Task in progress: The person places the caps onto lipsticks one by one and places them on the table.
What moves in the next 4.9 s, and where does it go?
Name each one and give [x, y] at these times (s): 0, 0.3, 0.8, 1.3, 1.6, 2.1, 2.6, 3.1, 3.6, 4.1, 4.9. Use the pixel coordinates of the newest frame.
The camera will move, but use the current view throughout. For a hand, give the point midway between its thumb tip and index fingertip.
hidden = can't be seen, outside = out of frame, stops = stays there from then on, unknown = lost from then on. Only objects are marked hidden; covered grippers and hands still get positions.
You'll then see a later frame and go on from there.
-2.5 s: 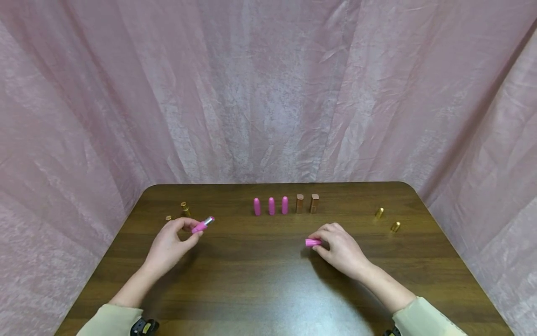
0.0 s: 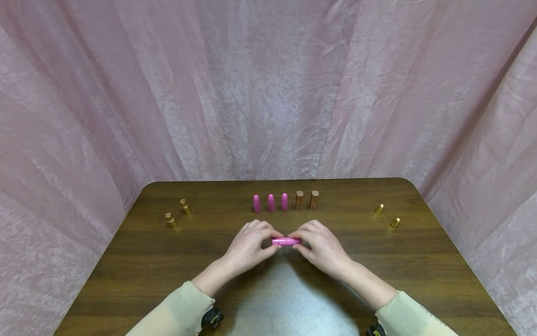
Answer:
pink lipstick base: [279, 242] [279, 242] [278, 243] [277, 246] [261, 238] [241, 213] [245, 208] stops
pink lipstick cap: [292, 242] [292, 242] [291, 242] [288, 243] [270, 233] [241, 206] [244, 200] stops
left hand: [278, 242] [279, 242] [278, 244] [279, 245] [263, 238] [240, 212] [242, 205] [240, 203] [243, 196] [302, 229] [345, 262]
right hand: [289, 242] [288, 242] [287, 243] [283, 243] [284, 238] [286, 239] [290, 240] [292, 240] [321, 228] [373, 209] [391, 220]

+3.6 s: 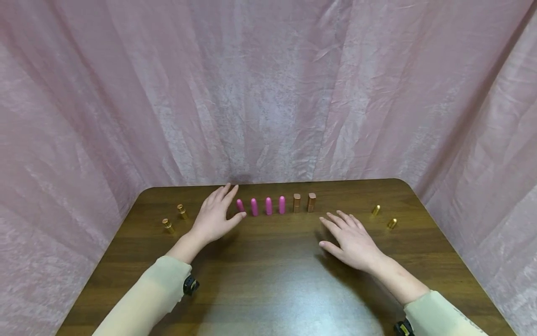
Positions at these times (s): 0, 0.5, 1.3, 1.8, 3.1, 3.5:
gold lipstick cap: [393, 223] [393, 222] [394, 220] [385, 222] [305, 242] [302, 239]
left hand: [240, 199] [300, 231] [343, 263] [332, 259] [202, 221] [155, 218]
right hand: [318, 230] [370, 210] [388, 221] [379, 223] [303, 243] [299, 241]

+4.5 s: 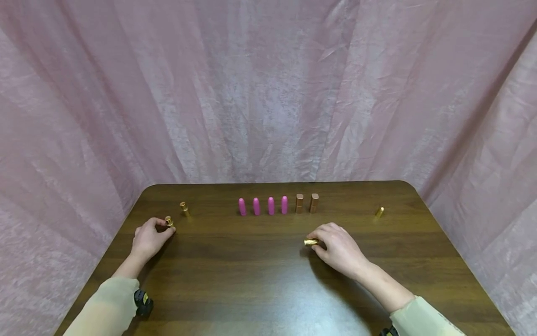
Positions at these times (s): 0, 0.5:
gold lipstick base: [169, 222] [181, 222]

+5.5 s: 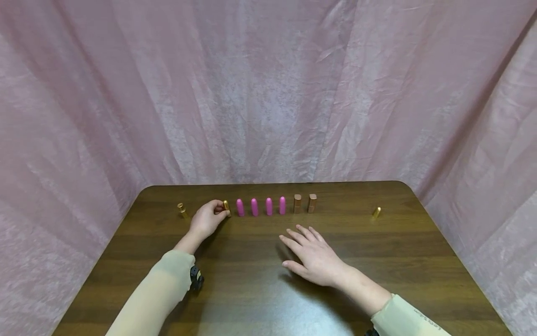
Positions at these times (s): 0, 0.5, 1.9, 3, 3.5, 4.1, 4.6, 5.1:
gold lipstick cap: [377, 212] [377, 212] [378, 211] [364, 215] [335, 225] [304, 241] [279, 247] [282, 247]
left hand: [225, 209] [222, 201] [325, 265] [317, 261] unknown
right hand: [279, 248] [288, 245] [375, 209] [362, 216] [335, 225] [303, 240] [277, 246] [280, 246]

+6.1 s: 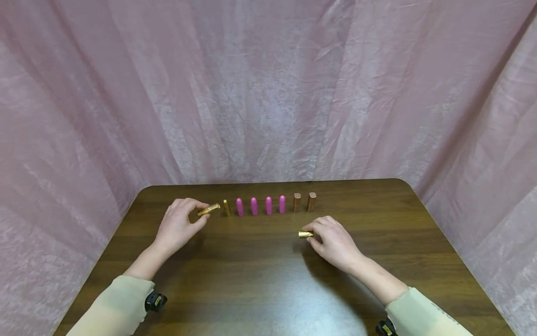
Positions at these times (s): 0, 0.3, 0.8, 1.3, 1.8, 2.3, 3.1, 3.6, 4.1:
gold lipstick base: [209, 209] [236, 223] [266, 234] [274, 236] [274, 237] [277, 240] [277, 243] [245, 226] [209, 211]
gold lipstick cap: [305, 234] [306, 233] [299, 232] [294, 236] [294, 238] [289, 240] [288, 242] [253, 221] [207, 202]
left hand: [207, 212] [234, 222] [262, 235] [271, 237] [272, 238] [276, 240] [277, 244] [244, 226] [208, 208]
right hand: [302, 235] [304, 234] [297, 234] [292, 238] [292, 239] [287, 241] [283, 242] [288, 237] [301, 237]

